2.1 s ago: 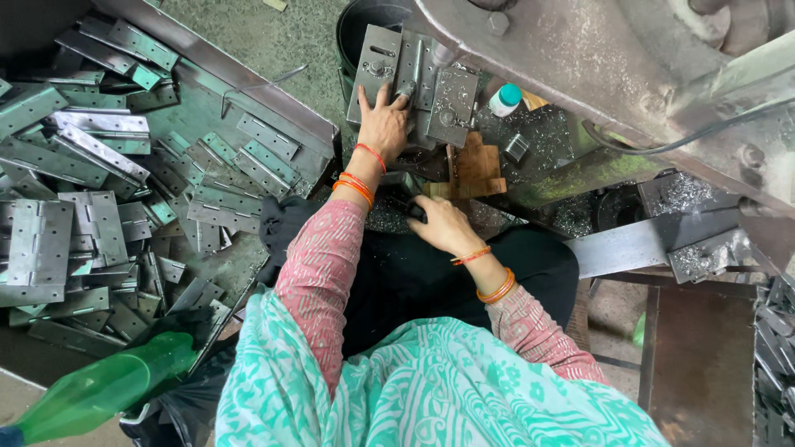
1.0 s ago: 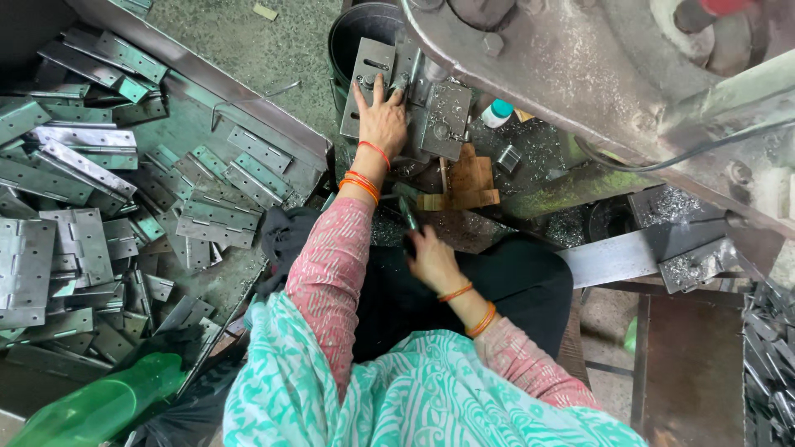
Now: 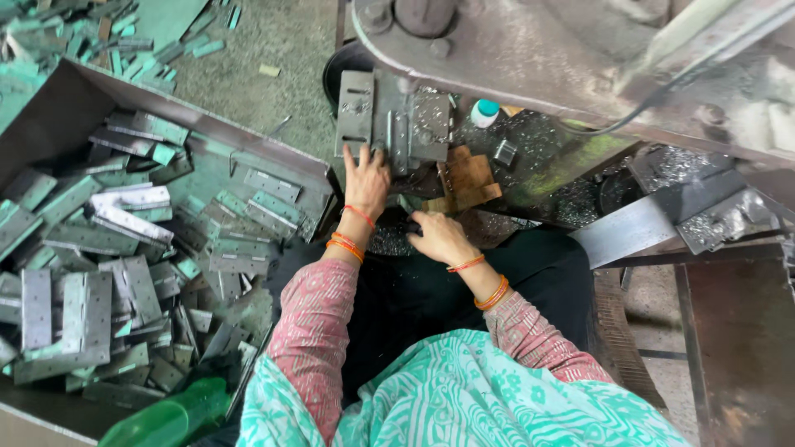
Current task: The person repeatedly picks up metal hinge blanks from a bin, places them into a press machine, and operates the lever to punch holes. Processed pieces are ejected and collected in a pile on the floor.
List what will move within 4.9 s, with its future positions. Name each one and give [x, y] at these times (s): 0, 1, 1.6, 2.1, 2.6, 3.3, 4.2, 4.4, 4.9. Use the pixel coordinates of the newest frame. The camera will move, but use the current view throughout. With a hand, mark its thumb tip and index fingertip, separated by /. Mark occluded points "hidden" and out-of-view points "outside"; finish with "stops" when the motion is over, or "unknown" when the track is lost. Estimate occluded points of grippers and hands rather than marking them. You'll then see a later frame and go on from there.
bent metal lever with black wrapped grip: [411, 220] [433, 237] [433, 237] [420, 249] [420, 235] [425, 245] [421, 225] stops
steel hinge with holes: [393, 139] [427, 143] [401, 140] [399, 136] [403, 114] [403, 116] [405, 90] stops
left hand: [386, 173]/[379, 171] [392, 147]/[391, 129] [397, 175]/[391, 156] [383, 165]/[387, 149] [393, 145]/[392, 139] [393, 148]/[392, 146] [399, 139]/[396, 131] [398, 136]/[394, 129] [401, 131]/[393, 126]
right hand: [411, 237]/[414, 219] [450, 158]/[455, 143] [411, 196]/[409, 177] [416, 271]/[416, 244] [418, 254]/[421, 232] [420, 266]/[419, 241] [422, 245]/[425, 224] stops

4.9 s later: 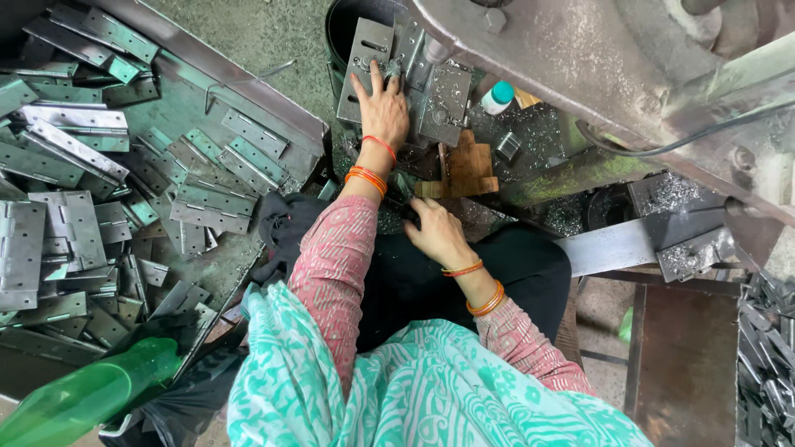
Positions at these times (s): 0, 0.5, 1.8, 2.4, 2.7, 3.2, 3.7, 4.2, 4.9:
bent metal lever with black wrapped grip: [409, 209] [411, 224] [395, 214] [402, 210] [401, 210] [401, 225] [399, 214] stops
steel hinge with holes: [210, 214] [210, 214] [216, 200] [401, 109] [399, 100] [399, 79] stops
left hand: [403, 100]/[394, 93] [403, 101]/[398, 80] [226, 198]/[220, 185] [397, 160]/[401, 150] [380, 151]/[381, 131] [380, 141]/[380, 129] [387, 121]/[381, 119] [386, 120]/[382, 118] [389, 113]/[387, 109]
right hand: [409, 226]/[413, 204] [404, 244]/[409, 221] [390, 223]/[394, 208] [397, 224]/[401, 207] [397, 225]/[402, 207] [394, 247]/[397, 220] [398, 233]/[403, 210] [393, 240]/[395, 216] [398, 236]/[402, 210]

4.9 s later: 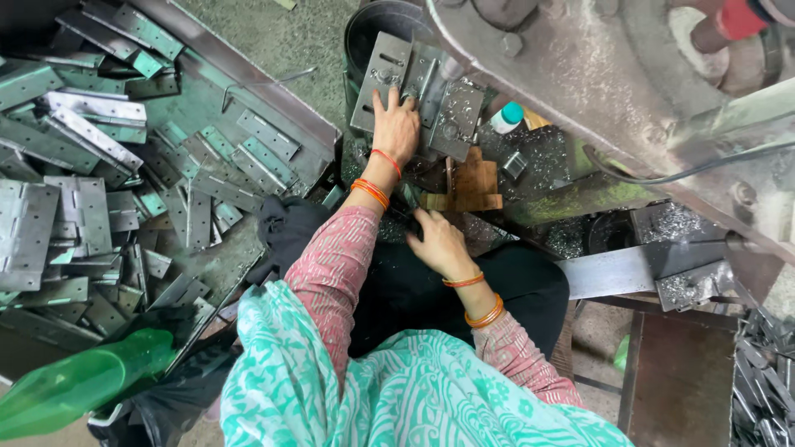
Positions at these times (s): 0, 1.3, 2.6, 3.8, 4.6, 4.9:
bent metal lever with black wrapped grip: [414, 220] [414, 220] [433, 232] [420, 236] [418, 221] [416, 235]
steel hinge with holes: [427, 84] [432, 69] [452, 138] [426, 105] [421, 93] [420, 91]
left hand: [413, 121]/[411, 117] [415, 115]/[414, 103] [414, 122]/[418, 110] [405, 149]/[407, 132] [410, 129]/[405, 125] [412, 130]/[407, 128]
right hand: [412, 240]/[418, 215] [411, 241]/[416, 218] [465, 155]/[472, 144] [408, 257]/[412, 229] [414, 237]/[420, 213] [409, 249]/[412, 227]

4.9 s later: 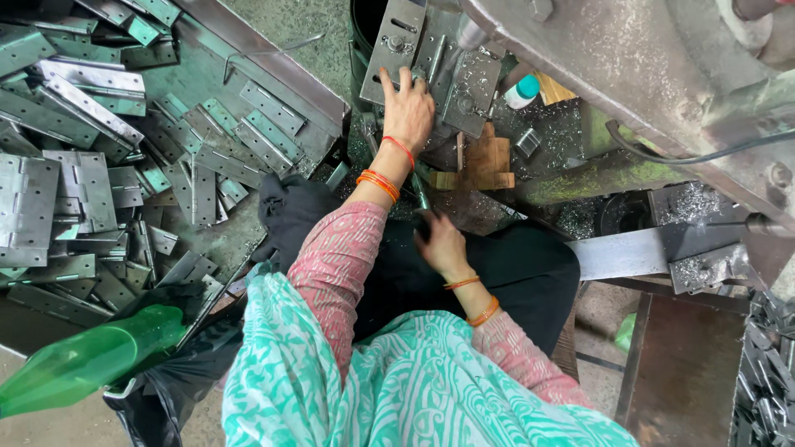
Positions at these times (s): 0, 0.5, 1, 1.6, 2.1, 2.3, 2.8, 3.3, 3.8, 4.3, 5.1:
bent metal lever with black wrapped grip: [424, 217] [424, 209] [422, 213] [422, 207] [419, 229] [418, 215] [415, 231] [411, 212] [401, 221] [402, 218] [410, 212]
steel hinge with holes: [436, 62] [434, 68] [439, 65] [443, 48] [439, 58] [439, 46] [443, 45] hidden hidden hidden hidden
steel hinge with holes: [204, 195] [204, 195] [204, 195] [204, 195] [204, 195] [204, 195] [204, 195] [204, 195] [179, 196] [184, 204] [405, 101]
left hand: [425, 105]/[419, 103] [422, 113]/[417, 111] [423, 107]/[420, 105] [421, 99]/[423, 85] [418, 104]/[418, 87] [423, 99]/[418, 86] [429, 90]/[421, 80] [295, 122]/[283, 104] [209, 227]/[188, 209] [197, 238]/[176, 225] [376, 107]/[375, 78]
right hand: [416, 231]/[420, 208] [421, 227]/[426, 205] [418, 231]/[423, 206] [418, 220]/[424, 200] [406, 238]/[411, 216] [412, 229]/[415, 205] [405, 241]/[410, 218] [408, 221]/[410, 204] [396, 226]/[400, 207] [396, 223]/[401, 204] [405, 224]/[410, 201]

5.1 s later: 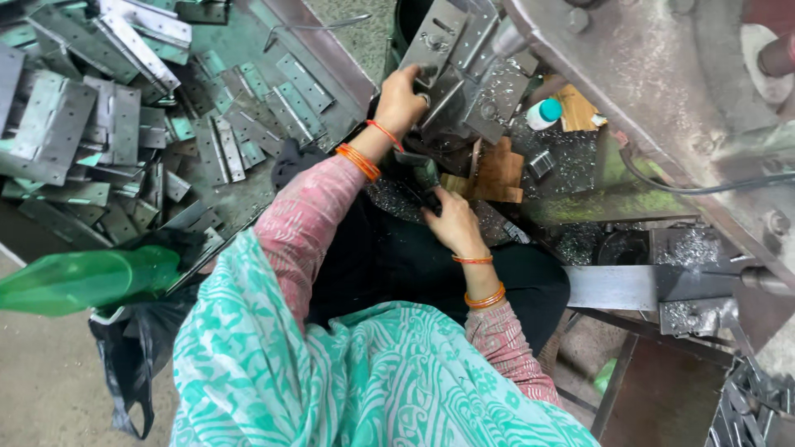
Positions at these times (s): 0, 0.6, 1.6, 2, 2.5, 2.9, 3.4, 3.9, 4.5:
bent metal lever with black wrapped grip: [431, 197] [427, 195] [418, 212] [421, 192] [420, 192] [415, 213] [416, 198] [415, 197] [413, 214]
steel hinge with holes: [445, 97] [474, 61] [473, 67] [470, 60] [462, 68] [467, 70] [468, 62] [471, 59] [477, 55]
left hand: [418, 94]/[423, 67] [435, 121]/[431, 110] [435, 116]/[434, 107] [440, 108]/[436, 101] [441, 100]/[437, 94] [440, 102]/[437, 94] [444, 97]/[444, 92] [444, 101]/[440, 94] [451, 84]/[450, 70]
right hand: [424, 209]/[432, 190] [421, 211]/[430, 192] [405, 229]/[413, 208] [419, 212]/[431, 190] [417, 209]/[428, 190] [403, 227]/[411, 206] [412, 218]/[422, 201] [412, 214]/[420, 195] [399, 232]/[409, 209]

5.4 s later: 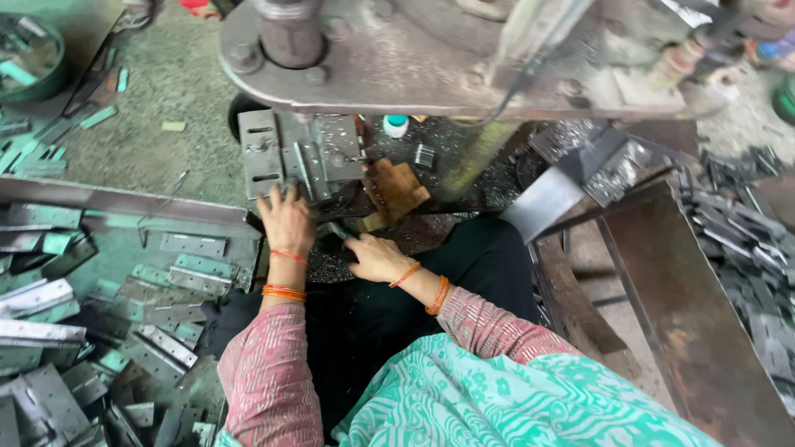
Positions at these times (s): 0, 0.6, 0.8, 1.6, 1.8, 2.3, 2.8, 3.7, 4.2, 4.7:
bent metal lever with black wrapped grip: [348, 245] [372, 242] stops
steel hinge with holes: [302, 168] [301, 167] [297, 169] [298, 169] [284, 169] [325, 169] [325, 167] [316, 153] [326, 149] [312, 147]
left hand: [303, 208]/[300, 200] [289, 204]/[291, 182] [287, 201]/[288, 181] [284, 215]/[283, 189] [290, 213]/[285, 184] [307, 206]/[311, 179] [312, 204]/[314, 180] [310, 187]/[305, 171] [293, 159]/[293, 145] [299, 165]/[288, 143]
right hand: [351, 268]/[347, 246] [424, 279]/[415, 246] [510, 265]/[513, 240] [539, 343]/[527, 341] [533, 345]/[524, 344] [529, 348]/[522, 344] [537, 339]/[530, 344] [448, 232]/[444, 225] [354, 159]/[356, 144] [332, 184]/[320, 171]

